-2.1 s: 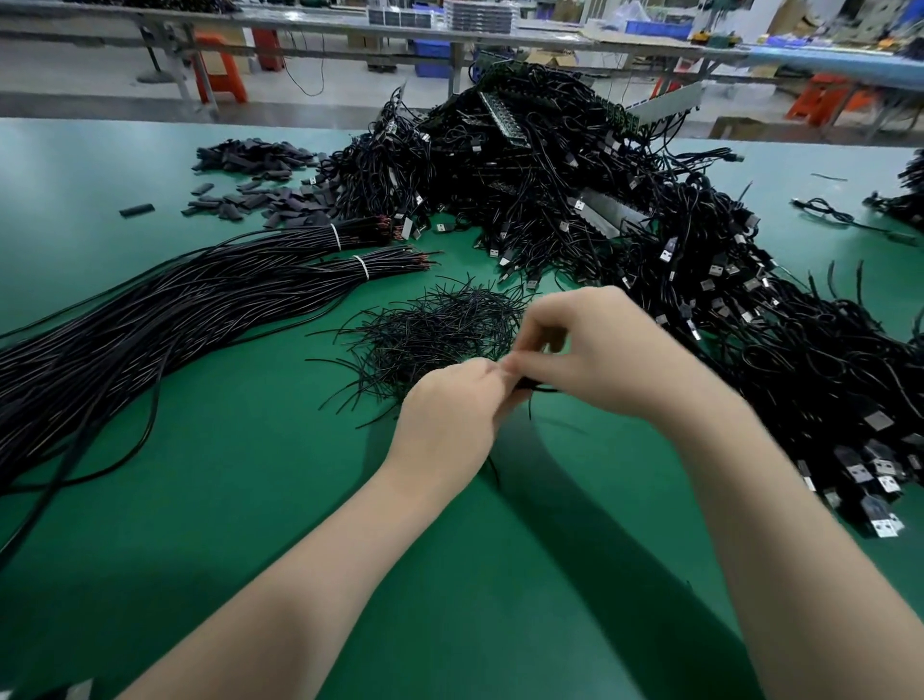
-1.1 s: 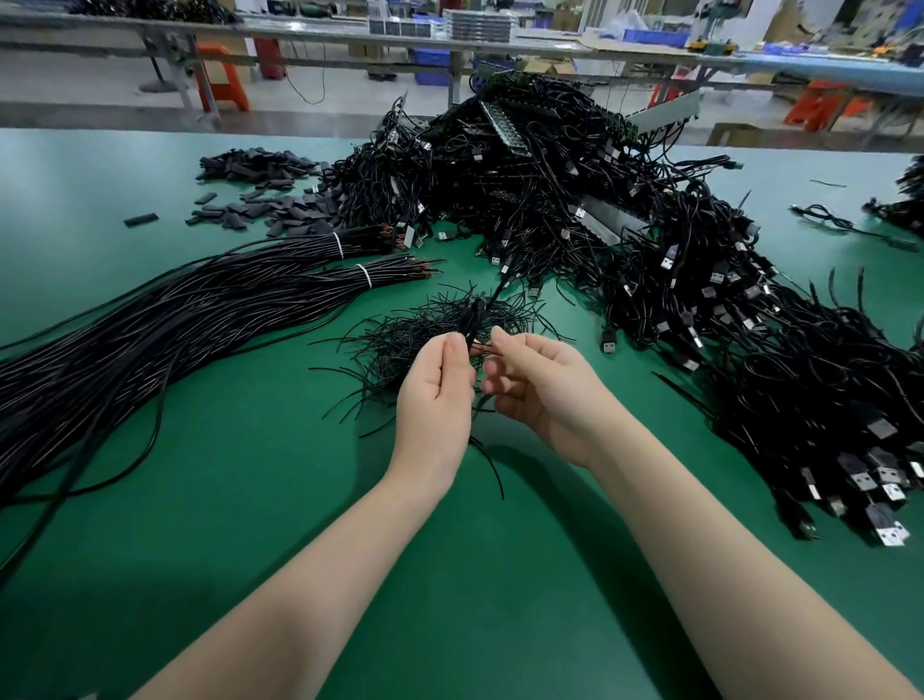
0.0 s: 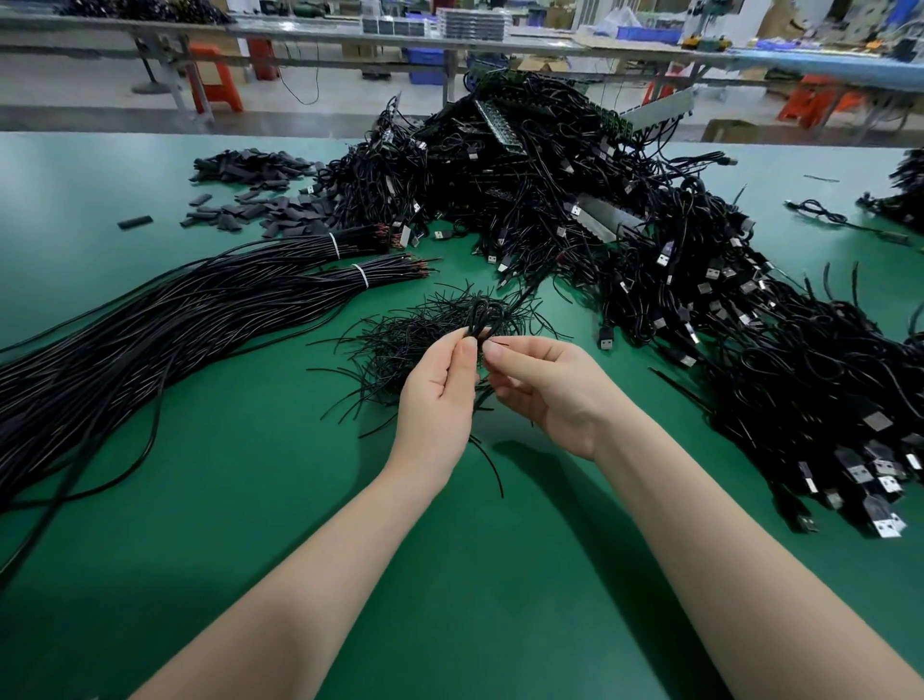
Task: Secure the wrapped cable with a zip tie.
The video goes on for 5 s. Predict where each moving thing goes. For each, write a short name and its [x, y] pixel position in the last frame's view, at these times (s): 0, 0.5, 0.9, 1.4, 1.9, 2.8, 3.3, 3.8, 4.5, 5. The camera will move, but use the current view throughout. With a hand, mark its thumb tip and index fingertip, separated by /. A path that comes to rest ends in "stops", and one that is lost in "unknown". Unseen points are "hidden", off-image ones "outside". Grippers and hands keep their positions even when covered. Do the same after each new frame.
coiled black USB cable: [481, 354] [477, 343] [479, 340] [471, 369] [461, 362] [466, 370] [457, 371] [442, 393] [465, 373] [461, 376]
left hand: [466, 337]/[489, 328] [464, 331]/[486, 325] [473, 336]/[478, 322] [466, 322]/[471, 368] [462, 322]/[487, 347] [461, 327]/[490, 334] [466, 323]/[489, 339] [476, 334]/[463, 363] [471, 328]/[495, 346] [469, 331]/[496, 343]
right hand: [484, 351]/[481, 352] [481, 341]/[478, 343] [486, 340]/[491, 343] [480, 342]/[483, 356] [470, 340]/[475, 350] [467, 353]/[475, 351] [473, 350]/[471, 347] [497, 351]/[479, 359] [474, 338]/[471, 356] [470, 333]/[471, 362]

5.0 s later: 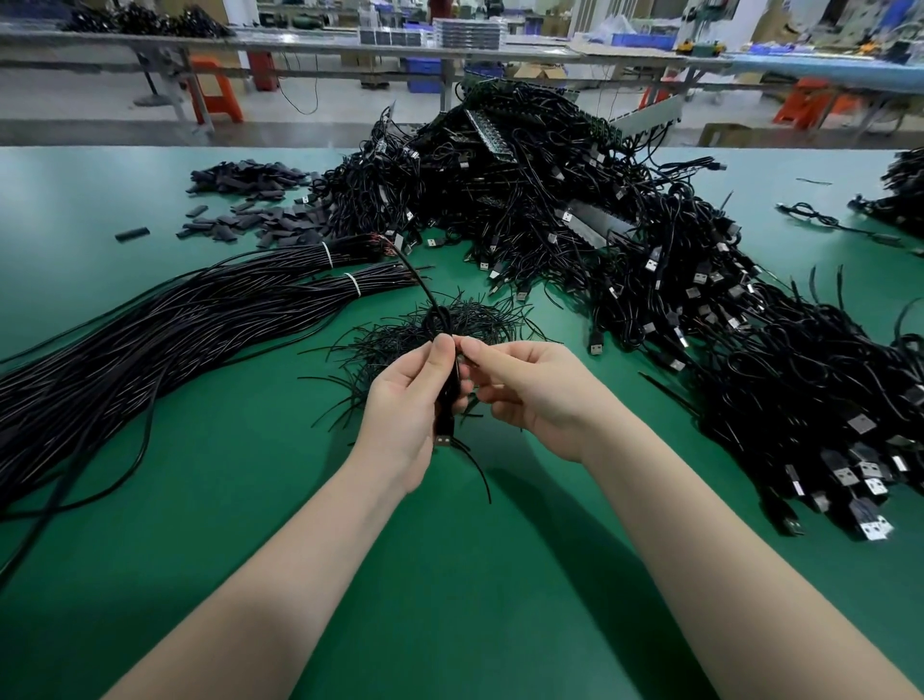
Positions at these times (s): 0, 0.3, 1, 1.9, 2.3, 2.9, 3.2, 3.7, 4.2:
left hand: [455, 340]/[482, 351] [463, 339]/[483, 339] [452, 336]/[470, 335] [460, 335]/[467, 345] [456, 337]/[470, 337] [447, 328]/[468, 337] [463, 347]/[469, 334] [460, 341]/[462, 361] [462, 351]/[452, 338]
right hand: [456, 341]/[457, 369] [465, 352]/[466, 365] [454, 353]/[458, 363] [455, 356]/[459, 372] [453, 352]/[456, 366] [456, 337]/[459, 348] [459, 355]/[464, 370] [474, 356]/[469, 361] [460, 353]/[460, 371]

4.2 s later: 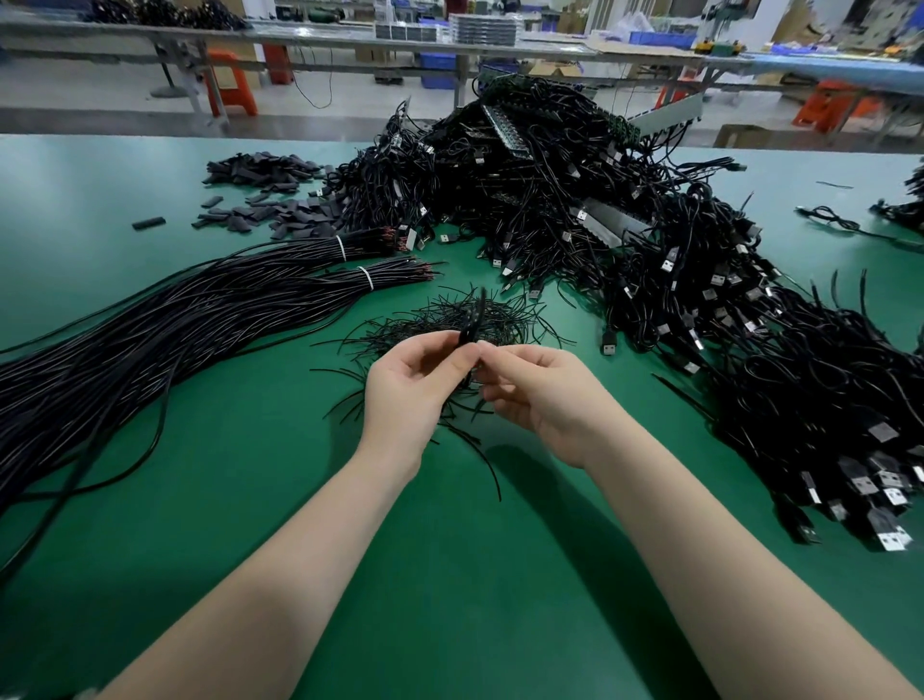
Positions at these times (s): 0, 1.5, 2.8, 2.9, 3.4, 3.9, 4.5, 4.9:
coiled black USB cable: [468, 364] [464, 362] [462, 383] [460, 386] [458, 396] [459, 392] [470, 393] [470, 392]
thin black zip tie: [479, 346] [480, 350] [471, 353] [470, 357] [467, 371] [472, 363] hidden hidden
left hand: [475, 347]/[466, 334] [479, 343]/[471, 325] [468, 337]/[494, 355] [466, 341]/[493, 353] [462, 345]/[489, 355] [472, 352]/[486, 354] [486, 365]/[509, 375] [479, 370]/[499, 381]
right hand: [473, 348]/[473, 367] [473, 353]/[476, 364] [468, 358]/[475, 346] [467, 363]/[473, 353] [465, 374]/[478, 371] [471, 364]/[470, 361] [478, 356]/[474, 367] [479, 351]/[476, 382]

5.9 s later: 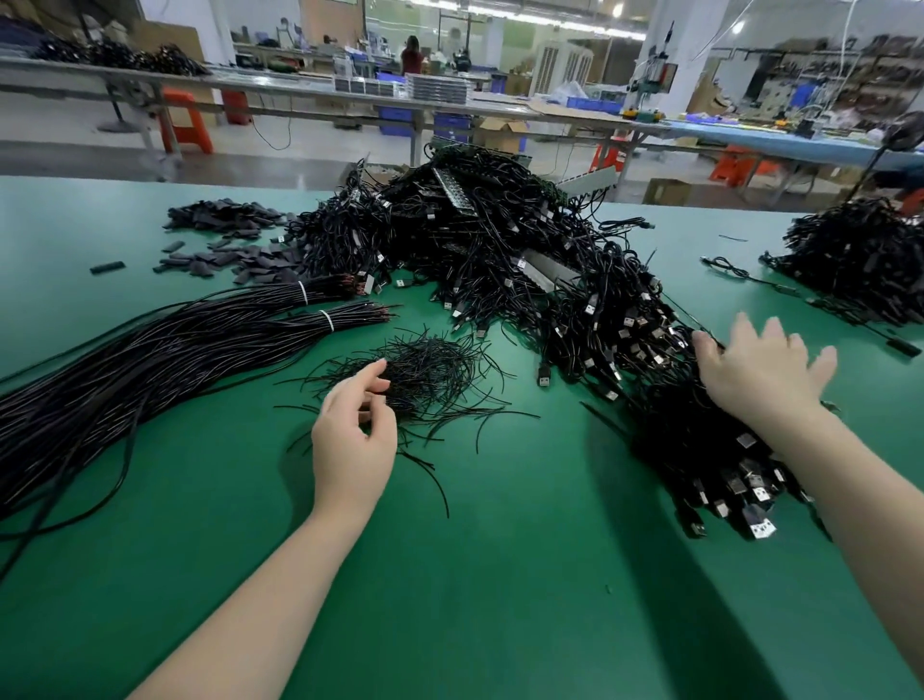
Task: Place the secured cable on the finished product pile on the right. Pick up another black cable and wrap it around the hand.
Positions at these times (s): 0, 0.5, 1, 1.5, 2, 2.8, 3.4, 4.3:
black USB cable: hidden hidden [174, 271] [309, 322] [392, 335] [445, 506] [459, 447] [422, 390]
left hand: [376, 400]/[385, 358] [230, 333]/[224, 307] [146, 268]/[142, 274] [298, 324]/[293, 316] [228, 394]/[216, 424] [446, 253]/[492, 274] [436, 281]/[484, 305] [477, 363]/[478, 442]
right hand: [703, 331]/[745, 324] [458, 405]/[471, 388] [468, 404]/[470, 401] [306, 349]/[300, 278] [729, 232]/[713, 241] [460, 361]/[444, 370] [422, 347]/[409, 377] [443, 391]/[487, 420]

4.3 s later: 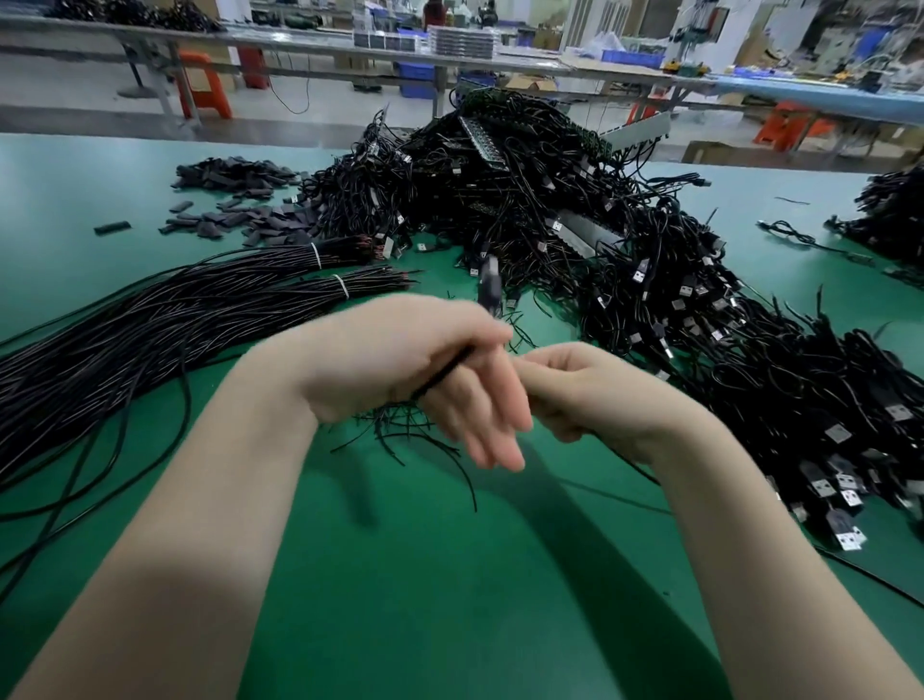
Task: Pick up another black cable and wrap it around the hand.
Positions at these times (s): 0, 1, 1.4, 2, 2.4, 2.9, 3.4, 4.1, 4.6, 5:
black USB cable: [450, 367] [460, 397] [493, 387] [424, 301] [464, 298] [416, 296] [488, 325] [486, 325] [518, 407] [517, 423]
right hand: [476, 368]/[527, 403] [485, 381]/[517, 428] [524, 390]/[535, 421] [474, 383]/[525, 418] [523, 288]/[475, 298] [517, 306]/[516, 352] [456, 336]/[474, 341] [482, 335]/[506, 369] [507, 395]/[517, 421] [503, 419]/[525, 451]

